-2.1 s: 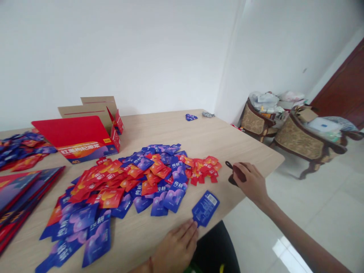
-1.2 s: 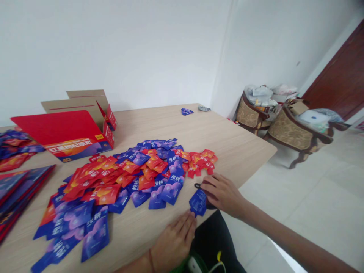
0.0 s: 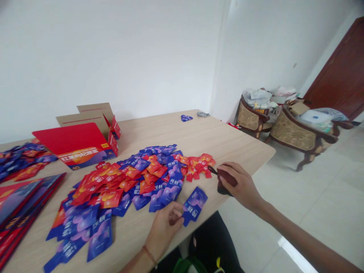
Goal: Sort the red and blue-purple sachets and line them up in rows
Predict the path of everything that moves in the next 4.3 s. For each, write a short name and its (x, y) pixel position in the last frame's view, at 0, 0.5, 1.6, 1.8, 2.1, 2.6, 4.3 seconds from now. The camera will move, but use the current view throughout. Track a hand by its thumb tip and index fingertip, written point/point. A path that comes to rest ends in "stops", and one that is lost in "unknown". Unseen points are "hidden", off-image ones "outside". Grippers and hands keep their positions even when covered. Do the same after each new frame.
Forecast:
dark brown wooden brush: (226, 180) (192, 214) (210, 191) (218, 181) (230, 157) stops
blue-purple sachet: (195, 205) (199, 195) (195, 204) (197, 202) (202, 196) (199, 216) (175, 144)
left hand: (181, 220)/(184, 212) (188, 240)/(193, 226) (187, 240)/(191, 226) (187, 235)/(193, 221) (203, 212)/(200, 194) (213, 224)/(214, 218) (166, 158)/(170, 150)
right hand: (222, 177)/(217, 169) (192, 223)/(184, 208) (207, 194)/(202, 187) (215, 181)/(211, 172) (229, 157)/(230, 151) stops

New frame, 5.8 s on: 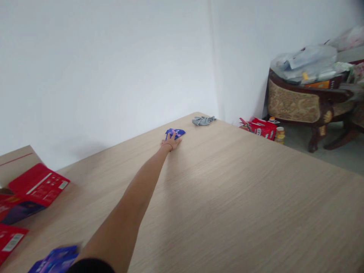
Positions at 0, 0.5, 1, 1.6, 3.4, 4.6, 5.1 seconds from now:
blue-purple sachet: hidden (183, 143) (234, 212) outside hidden hidden hidden
blue-purple sachet: hidden (186, 137) (247, 202) hidden hidden hidden hidden
blue-purple sachet: hidden (176, 138) (217, 186) outside outside stops
left hand: (181, 139)/(176, 133) (181, 152)/(182, 146) (230, 243)/(229, 213) unknown

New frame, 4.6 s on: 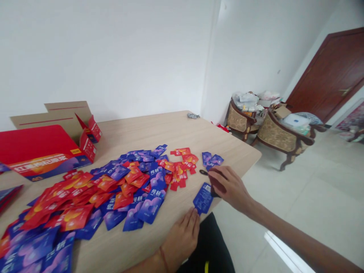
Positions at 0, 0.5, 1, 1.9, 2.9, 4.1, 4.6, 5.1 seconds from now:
dark brown wooden brush: (217, 183) (213, 188) (203, 202) (236, 181) (206, 187) (230, 155) (233, 158) (233, 157)
blue-purple sachet: (204, 199) (203, 200) (199, 205) (197, 201) (196, 203) (205, 194) (211, 219) (158, 167)
left hand: (197, 231)/(200, 217) (197, 233)/(199, 217) (197, 233)/(200, 218) (184, 212)/(188, 211) (184, 238)/(190, 222) (208, 214)/(206, 197) (211, 224)/(216, 218) (160, 166)/(163, 164)
right hand: (215, 184)/(208, 175) (210, 190)/(204, 186) (200, 206)/(194, 199) (231, 179)/(227, 169) (205, 188)/(199, 182) (230, 155)/(232, 149) (233, 157)/(236, 152) (233, 158)/(236, 152)

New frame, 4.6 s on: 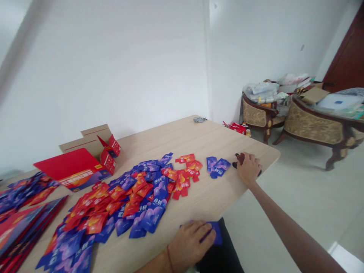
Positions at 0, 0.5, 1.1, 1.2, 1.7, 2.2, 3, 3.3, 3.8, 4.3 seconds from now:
dark brown wooden brush: (241, 161) (241, 160) (240, 160) (240, 159) (240, 158) (240, 159) (238, 161) (238, 162) (196, 219) (202, 201)
blue-purple sachet: (209, 232) (158, 177) hidden hidden hidden hidden hidden hidden hidden hidden
blue-purple sachet: (222, 165) (222, 165) (222, 165) (222, 165) (221, 163) (221, 167) (207, 204) (207, 205) (209, 200) (205, 209)
left hand: (209, 238)/(215, 232) (159, 176)/(163, 173) (199, 188)/(204, 182) (211, 187)/(213, 181) (217, 173)/(216, 163) (208, 172)/(210, 165) (198, 233)/(206, 225) (197, 244)/(200, 229) (197, 247)/(200, 229) (197, 248)/(200, 228)
right hand: (240, 160)/(243, 154) (240, 161)/(243, 154) (240, 160)/(243, 153) (240, 159)/(243, 153) (240, 159)/(243, 153) (240, 159)/(243, 153) (235, 160)/(242, 153) (234, 162)/(236, 157) (195, 221)/(189, 209) (199, 206)/(193, 196)

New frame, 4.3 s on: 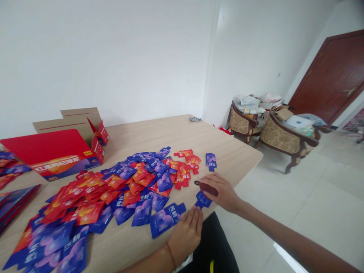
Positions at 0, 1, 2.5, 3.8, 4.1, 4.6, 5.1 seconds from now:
dark brown wooden brush: (208, 189) (233, 171) (204, 198) (234, 159) stops
blue-purple sachet: (204, 198) (206, 197) (199, 199) (208, 188) (208, 190) (171, 155) hidden
left hand: (200, 231)/(203, 214) (201, 218)/(205, 215) (200, 225)/(200, 210) (209, 197)/(206, 186) (209, 200)/(207, 185) (172, 161)/(174, 151) (190, 157)/(192, 154)
right hand: (205, 193)/(200, 184) (229, 170)/(229, 162) (201, 201)/(196, 194) (231, 159)/(232, 154) stops

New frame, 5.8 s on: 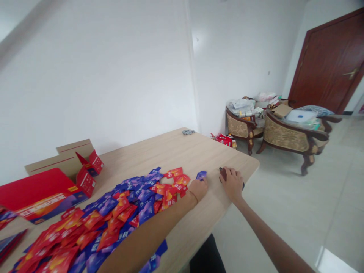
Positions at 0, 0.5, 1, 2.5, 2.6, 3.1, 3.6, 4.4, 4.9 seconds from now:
dark brown wooden brush: (224, 174) (224, 174) (225, 175) (194, 207) (195, 200) (210, 185) (205, 193) (200, 217) (187, 237)
blue-purple sachet: (201, 177) (196, 204) (197, 213) (198, 220) (198, 215) (194, 233) (198, 224) (196, 228) (191, 236)
left hand: (208, 188)/(208, 181) (188, 210)/(194, 203) (192, 250)/(197, 235) (194, 262)/(197, 243) (194, 261)/(197, 243) (188, 266)/(191, 266) (177, 239)/(180, 231) (182, 266)/(188, 246) (185, 266)/(186, 246)
right hand: (223, 174)/(225, 168) (223, 175)/(226, 169) (223, 175)/(225, 169) (192, 212)/(186, 206) (194, 202)/(189, 197) (205, 184)/(206, 177) (201, 192)/(200, 183) (198, 220)/(192, 213) (182, 242)/(177, 232)

